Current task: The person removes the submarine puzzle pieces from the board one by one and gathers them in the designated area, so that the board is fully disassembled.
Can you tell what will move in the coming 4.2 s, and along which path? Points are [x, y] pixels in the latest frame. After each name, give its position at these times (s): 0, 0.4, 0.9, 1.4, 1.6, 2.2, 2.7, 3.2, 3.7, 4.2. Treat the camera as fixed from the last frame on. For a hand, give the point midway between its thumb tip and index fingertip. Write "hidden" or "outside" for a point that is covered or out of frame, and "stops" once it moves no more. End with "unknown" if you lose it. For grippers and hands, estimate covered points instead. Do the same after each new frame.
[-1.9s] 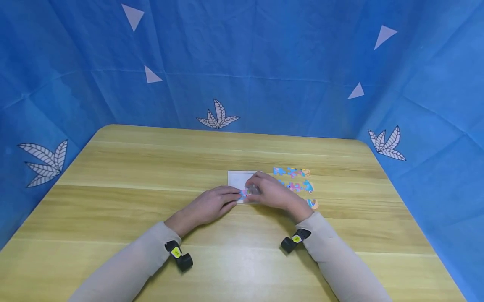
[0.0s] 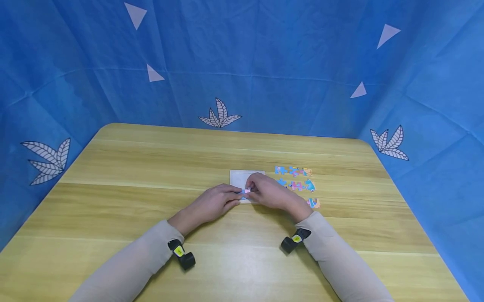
pink and blue puzzle piece: [247, 193] [249, 192] [260, 189] [285, 189] [291, 195] [300, 201] stops
right hand: [249, 190] [247, 189] [260, 185] [285, 183] [290, 188] [298, 193] [296, 192] [291, 190] [261, 188] [244, 190]

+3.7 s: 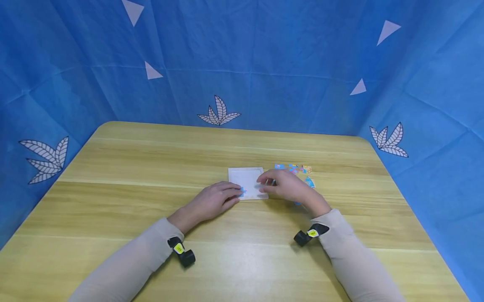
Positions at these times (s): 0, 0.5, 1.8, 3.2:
blue corner puzzle piece: [241, 191] [241, 191] [239, 192] [285, 190]
right hand: [260, 186] [243, 188] [242, 188] [283, 184]

